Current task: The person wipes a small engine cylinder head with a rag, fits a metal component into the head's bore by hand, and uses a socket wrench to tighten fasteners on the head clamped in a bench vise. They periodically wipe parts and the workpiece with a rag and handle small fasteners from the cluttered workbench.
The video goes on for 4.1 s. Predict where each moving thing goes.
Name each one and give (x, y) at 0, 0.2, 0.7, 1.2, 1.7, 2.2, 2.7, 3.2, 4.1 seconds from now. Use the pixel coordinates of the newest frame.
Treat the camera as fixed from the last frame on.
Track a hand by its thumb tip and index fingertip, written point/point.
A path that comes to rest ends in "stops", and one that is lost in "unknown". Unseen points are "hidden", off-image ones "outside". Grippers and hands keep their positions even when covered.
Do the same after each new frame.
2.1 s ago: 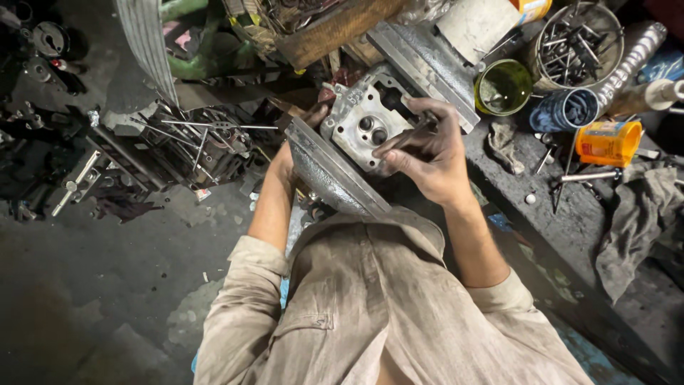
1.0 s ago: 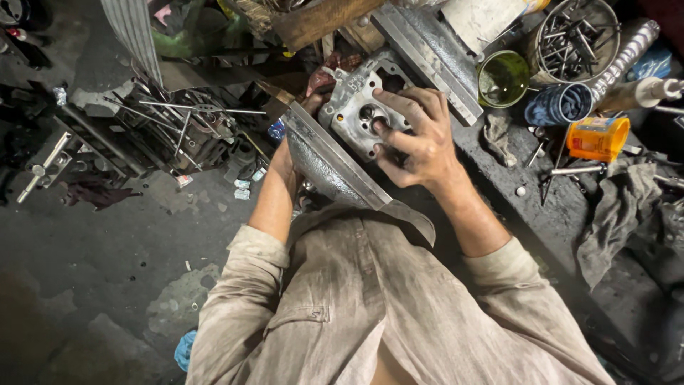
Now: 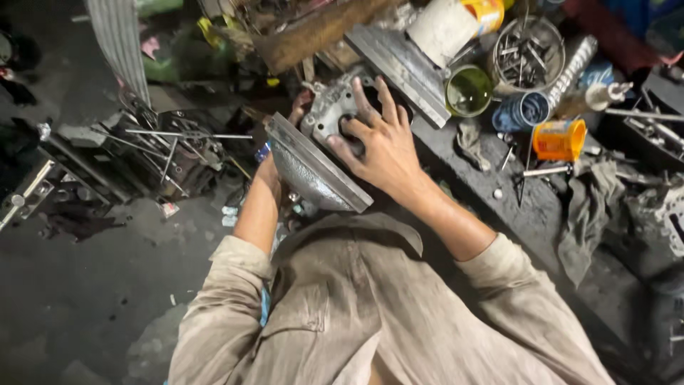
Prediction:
left hand: (300, 106)/(319, 97) (297, 108)/(314, 96) (304, 107)/(313, 87) (309, 105)/(324, 85) (309, 100)/(313, 78) (308, 104)/(316, 80) (309, 101)/(311, 75) (311, 91)/(319, 74) (328, 92)/(324, 63)
right hand: (333, 144)/(347, 130) (339, 143)/(347, 130) (344, 145)/(348, 127) (350, 148)/(352, 132) (348, 148)/(350, 132) (336, 144)/(348, 131) (336, 148)/(347, 128) (342, 147)/(350, 133) (343, 152)/(352, 130)

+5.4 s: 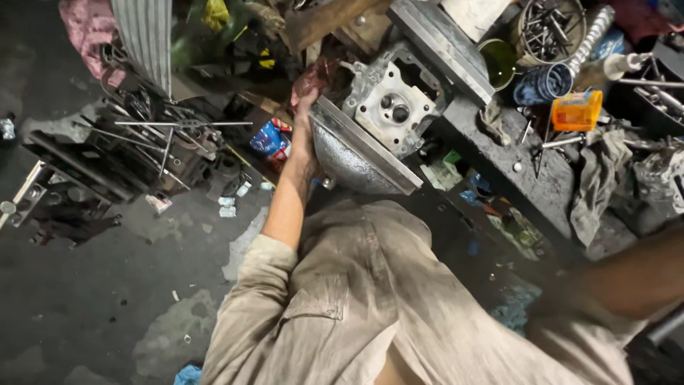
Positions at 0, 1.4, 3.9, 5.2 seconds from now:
small steel engine valve: hidden hidden (420, 226) (526, 127)
left hand: (314, 95)/(332, 95) (304, 117)/(288, 111) (327, 103)/(309, 96) (303, 110)/(275, 93)
right hand: (645, 134)/(662, 105) (514, 119)/(527, 109) (420, 229)/(419, 207) (532, 129)/(542, 122)

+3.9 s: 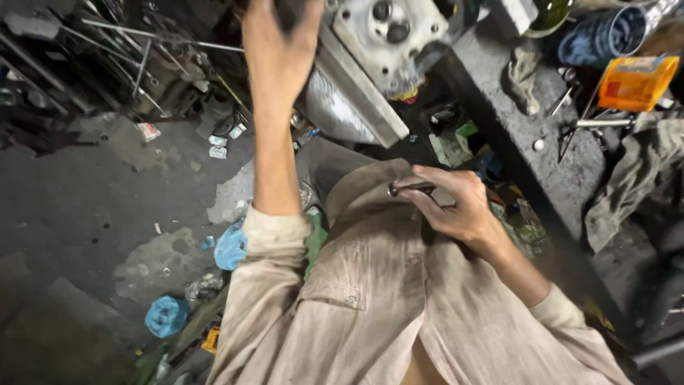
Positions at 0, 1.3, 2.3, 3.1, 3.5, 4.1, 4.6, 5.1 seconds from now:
large grey rag: (636, 176) (636, 176) (636, 176) (574, 203) (537, 218) (440, 210) (444, 226) (467, 262)
steel T-handle socket wrench: (603, 123) (603, 123) (513, 162) (396, 188) (413, 216) (385, 203) (398, 182) (439, 238)
small steel engine valve: (409, 188) (570, 94) hidden hidden hidden hidden hidden hidden
left hand: (316, 1)/outside (282, 6)/outside (627, 130)/(596, 123) (434, 216)/(436, 208) (410, 237)/(438, 219) (424, 224)/(415, 193) (443, 214)/(437, 204) (461, 246)/(468, 235)
right hand: (409, 192)/(412, 163) (577, 98)/(592, 91) (603, 189)/(642, 192) unknown

